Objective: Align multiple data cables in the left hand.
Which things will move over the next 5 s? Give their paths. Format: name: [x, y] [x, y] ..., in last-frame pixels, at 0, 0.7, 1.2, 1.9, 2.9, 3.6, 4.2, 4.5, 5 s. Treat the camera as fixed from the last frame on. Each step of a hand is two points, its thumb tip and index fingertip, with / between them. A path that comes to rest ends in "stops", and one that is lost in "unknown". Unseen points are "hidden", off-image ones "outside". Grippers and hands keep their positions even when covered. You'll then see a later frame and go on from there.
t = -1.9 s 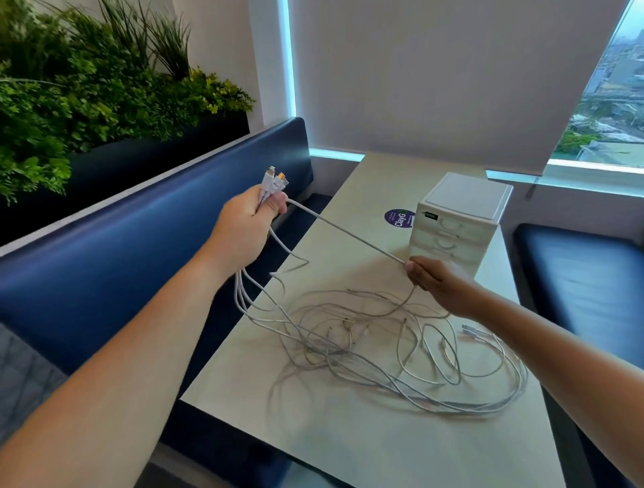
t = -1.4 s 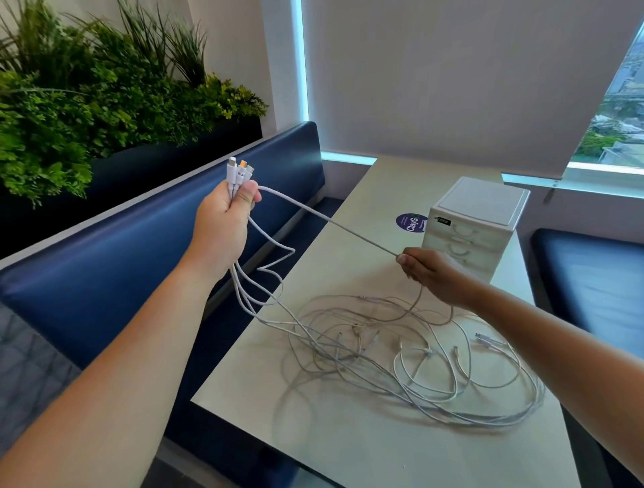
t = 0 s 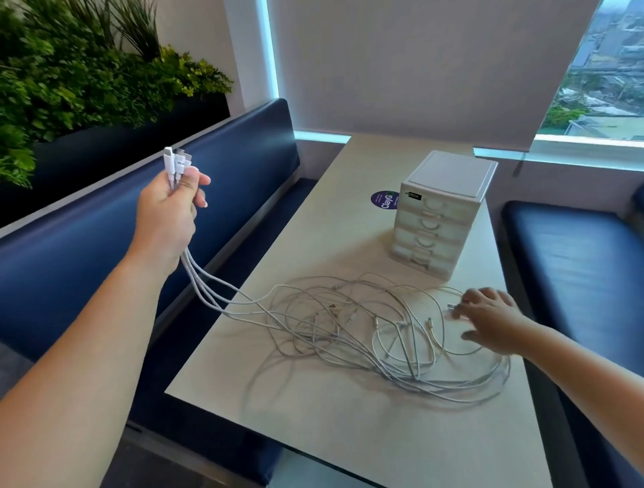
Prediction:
bundle of white data cables: [282, 327] [224, 316] [228, 349] [281, 387] [322, 385] [334, 383] [317, 373] [313, 370] [302, 368]
left hand: [188, 164]/[208, 179] [130, 161]/[150, 183] [93, 177]/[112, 197] [287, 406]/[285, 395] [283, 356]/[261, 356] [290, 362]/[262, 364] [254, 324]/[251, 333] [253, 317]/[252, 328] [257, 278]/[239, 297]
right hand: [456, 335]/[448, 314] [247, 346]/[254, 302] [256, 378]/[291, 389] [292, 389]/[309, 402] [418, 431]/[430, 426] [449, 411]/[459, 403] [388, 349]/[388, 342] [396, 342]/[389, 309] [378, 253]/[381, 247]

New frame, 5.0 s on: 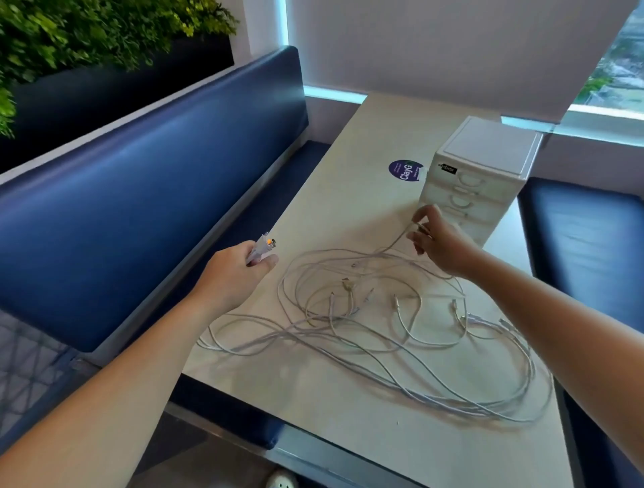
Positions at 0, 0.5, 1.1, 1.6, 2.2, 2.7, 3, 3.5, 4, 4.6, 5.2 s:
bundle of white data cables: [322, 350] [310, 331] [315, 325] [304, 301] [312, 308] [319, 308] [307, 309] [305, 308] [312, 308] [309, 311] [294, 287]
white data cable: [347, 252] [334, 219] [360, 189] [311, 163] [326, 146] [384, 248] [355, 267] [347, 278] [321, 285] [306, 234] [312, 243]
left hand: [274, 251]/[254, 271] [293, 193]/[298, 214] [317, 177]/[327, 190] [222, 119]/[240, 141] [268, 146]/[277, 142] [311, 159]/[298, 170] [310, 163]/[314, 163] [299, 169]/[313, 162] [279, 145]/[295, 159] [198, 119]/[214, 125] [40, 67]/[71, 73]
right hand: [409, 230]/[413, 223] [395, 166]/[388, 163] [386, 215]/[384, 225] [425, 232]/[419, 241] [432, 198]/[428, 189] [363, 192]/[372, 192] [309, 213]/[321, 214] [304, 210]/[312, 225] [296, 214]/[304, 248] [327, 253]/[337, 280] [403, 296]/[413, 319]

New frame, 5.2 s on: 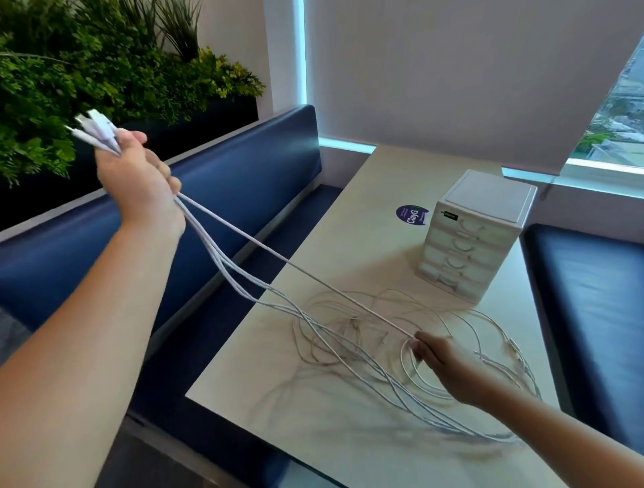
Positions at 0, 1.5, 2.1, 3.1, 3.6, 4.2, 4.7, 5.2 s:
bundle of white data cables: [307, 322] [349, 366] [333, 360] [311, 366] [324, 367] [324, 363] [292, 348] [252, 322]
white data cable: [322, 283] [392, 268] [365, 245] [340, 271] [372, 308] [367, 401] hidden hidden
left hand: [124, 139]/[146, 143] [369, 250]/[349, 261] [312, 222]/[292, 238] [216, 190]/[209, 197] [265, 224]/[249, 236] [231, 191]/[224, 223] [205, 195]/[195, 220] [113, 166]/[113, 194]
right hand: [408, 335]/[418, 358] [416, 280]/[421, 293] [409, 258]/[415, 259] [450, 335]/[464, 334] [491, 374]/[513, 413] [509, 366]/[497, 347] [336, 360]/[338, 328] [345, 375]/[352, 372]

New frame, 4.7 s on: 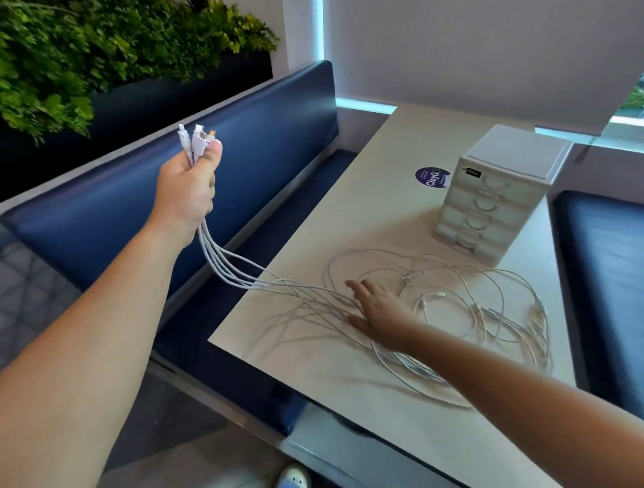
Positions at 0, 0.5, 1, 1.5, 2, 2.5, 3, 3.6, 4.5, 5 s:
bundle of white data cables: [302, 294] [264, 270] [270, 271] [265, 265] [243, 283] [255, 309] [272, 325] [301, 347] [341, 355] [343, 357]
white data cable: [458, 302] [458, 302] [458, 302] [458, 302] [458, 302] [458, 302] [458, 302] [458, 302] [451, 284] [450, 250]
left hand: [214, 141]/[206, 165] [124, 112]/[126, 140] [145, 115]/[144, 143] [158, 119]/[155, 147] [117, 110]/[124, 136] [187, 129]/[192, 147] [219, 142]/[222, 162] [274, 164]/[281, 179] [329, 196]/[318, 220] [320, 185]/[314, 203]
right hand: [346, 311]/[348, 282] [354, 325]/[361, 323] [373, 350]/[387, 347] [294, 311]/[316, 258] [276, 316]/[292, 317] [289, 337]/[301, 340] [309, 354]/[303, 343] [370, 353]/[361, 339] [399, 298]/[399, 299] [440, 160]/[429, 156]

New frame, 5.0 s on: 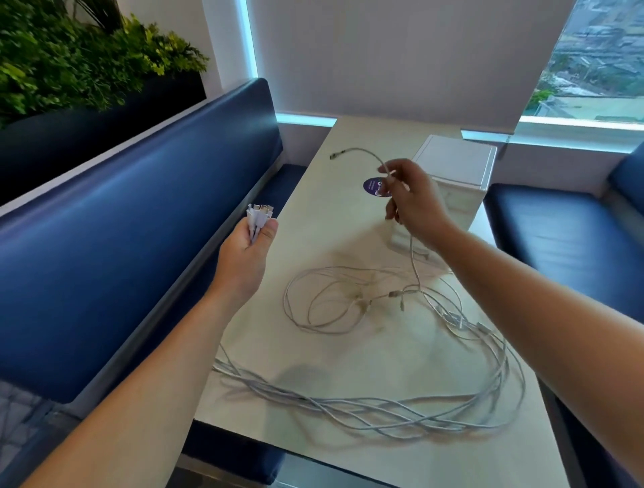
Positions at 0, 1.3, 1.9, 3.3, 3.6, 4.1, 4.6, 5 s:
bundle of white data cables: [322, 405] [266, 394] [264, 394] [264, 398] [274, 393] [282, 367] [293, 376] [300, 376]
white data cable: [415, 272] [349, 336] [344, 321] [293, 278] [298, 274] [305, 269] [321, 225] [320, 233]
left hand: [272, 217]/[269, 238] [260, 198]/[269, 193] [261, 199]/[272, 197] [207, 173]/[208, 219] [175, 157]/[186, 206] [114, 136]/[130, 184] [314, 214]/[313, 212] [307, 216]/[303, 241]
right hand: [391, 179]/[380, 175] [294, 265]/[285, 270] [285, 267]/[283, 287] [315, 284]/[328, 307] [339, 287]/[354, 310] [375, 277]/[388, 298] [328, 222]/[344, 247] [327, 234]/[342, 257]

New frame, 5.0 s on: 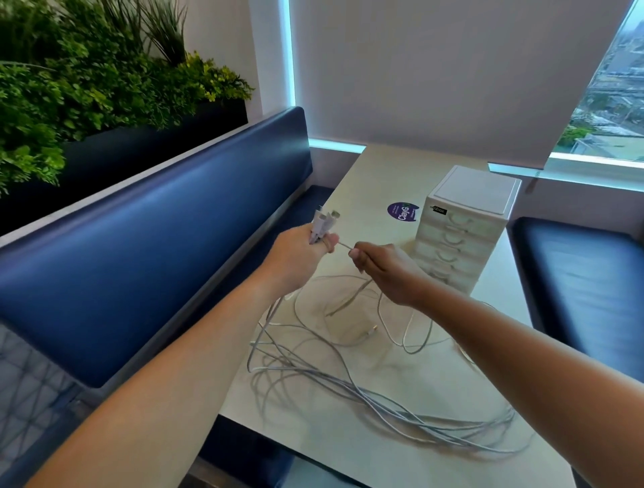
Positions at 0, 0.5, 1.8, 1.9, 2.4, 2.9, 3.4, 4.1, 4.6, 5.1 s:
bundle of white data cables: [317, 375] [307, 364] [303, 374] [304, 373] [328, 382] [322, 370] [300, 336] [303, 372] [314, 374] [336, 371]
white data cable: [345, 247] [321, 229] [343, 198] [351, 226] [367, 237] [348, 226] [315, 207] [349, 202] [363, 192] [353, 249]
left hand: [335, 230]/[330, 252] [243, 178]/[248, 198] [232, 200]/[238, 193] [257, 195]/[262, 187] [363, 237]/[354, 262] [322, 202]/[314, 230] [213, 132]/[214, 159] [258, 247]/[255, 254] [279, 240]/[271, 230] [372, 212]/[363, 232]
right hand: [351, 249]/[363, 270] [374, 263]/[385, 281] [426, 195]/[413, 189] [414, 196]/[402, 199] [366, 230]/[362, 236] [370, 239]/[369, 252] [395, 266]/[402, 276] [446, 157]/[432, 185] [442, 142]/[433, 180] [368, 195]/[387, 223]

